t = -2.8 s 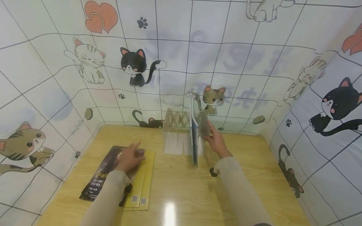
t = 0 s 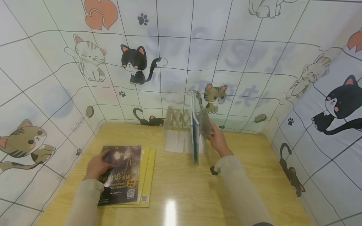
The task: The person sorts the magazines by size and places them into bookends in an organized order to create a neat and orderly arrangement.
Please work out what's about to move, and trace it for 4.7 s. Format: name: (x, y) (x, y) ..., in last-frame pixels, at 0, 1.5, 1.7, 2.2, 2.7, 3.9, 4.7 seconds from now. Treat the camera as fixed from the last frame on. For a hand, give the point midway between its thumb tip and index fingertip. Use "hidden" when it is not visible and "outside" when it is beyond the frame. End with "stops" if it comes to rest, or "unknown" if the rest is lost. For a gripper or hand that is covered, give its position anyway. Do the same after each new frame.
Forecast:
dark purple magazine: (119, 174) (126, 169) (128, 168) (134, 164) (145, 158) (158, 141) (163, 135)
left hand: (114, 158) (117, 152) (118, 151) (121, 150) (131, 150) (148, 141) (156, 138)

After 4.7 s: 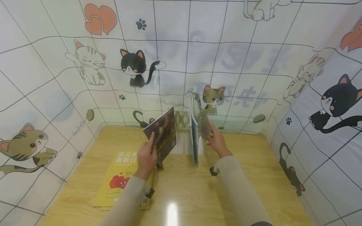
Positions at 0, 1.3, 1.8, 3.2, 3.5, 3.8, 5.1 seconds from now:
dark purple magazine: (163, 136) (163, 128) stops
left hand: (156, 139) (160, 133) (161, 131) (158, 140) (154, 141) (144, 144) (124, 155)

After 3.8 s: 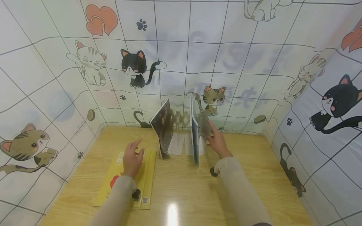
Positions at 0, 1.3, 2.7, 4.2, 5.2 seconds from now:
yellow magazine with red hearts: (119, 176) (124, 178) (126, 177) (127, 179) (124, 175)
left hand: (144, 144) (124, 155) (120, 159) (115, 159) (109, 157)

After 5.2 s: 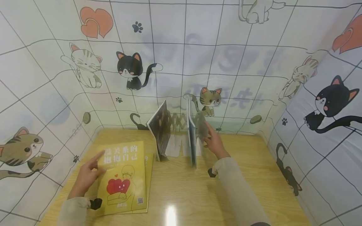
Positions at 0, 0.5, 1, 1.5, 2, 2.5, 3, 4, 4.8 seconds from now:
yellow magazine with red hearts: (121, 178) (123, 176) (130, 173) (137, 166) (143, 160) (147, 152) (149, 142) (156, 136) (159, 135)
left hand: (106, 160) (108, 158) (114, 156) (121, 153) (127, 150) (131, 147) (133, 142) (147, 139) (153, 139)

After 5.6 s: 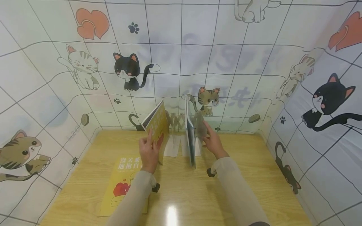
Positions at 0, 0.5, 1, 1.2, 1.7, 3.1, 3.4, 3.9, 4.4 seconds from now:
yellow magazine with red hearts: (124, 185) (124, 185) (124, 185) (124, 185) (124, 185) (124, 185) (124, 185) (124, 185) (118, 180)
left hand: (154, 136) (153, 136) (154, 139) (155, 141) (150, 150) (133, 164) stops

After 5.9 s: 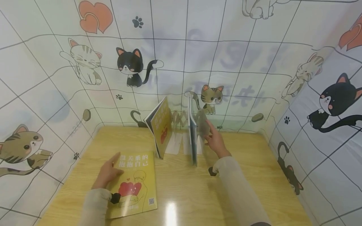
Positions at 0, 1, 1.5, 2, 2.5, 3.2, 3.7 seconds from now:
yellow magazine with red hearts: (132, 183) (130, 187) (128, 180) (126, 178) (129, 172) (136, 161) (140, 157)
left hand: (123, 162) (119, 164) (116, 158) (113, 158) (117, 153) (122, 147) (126, 146)

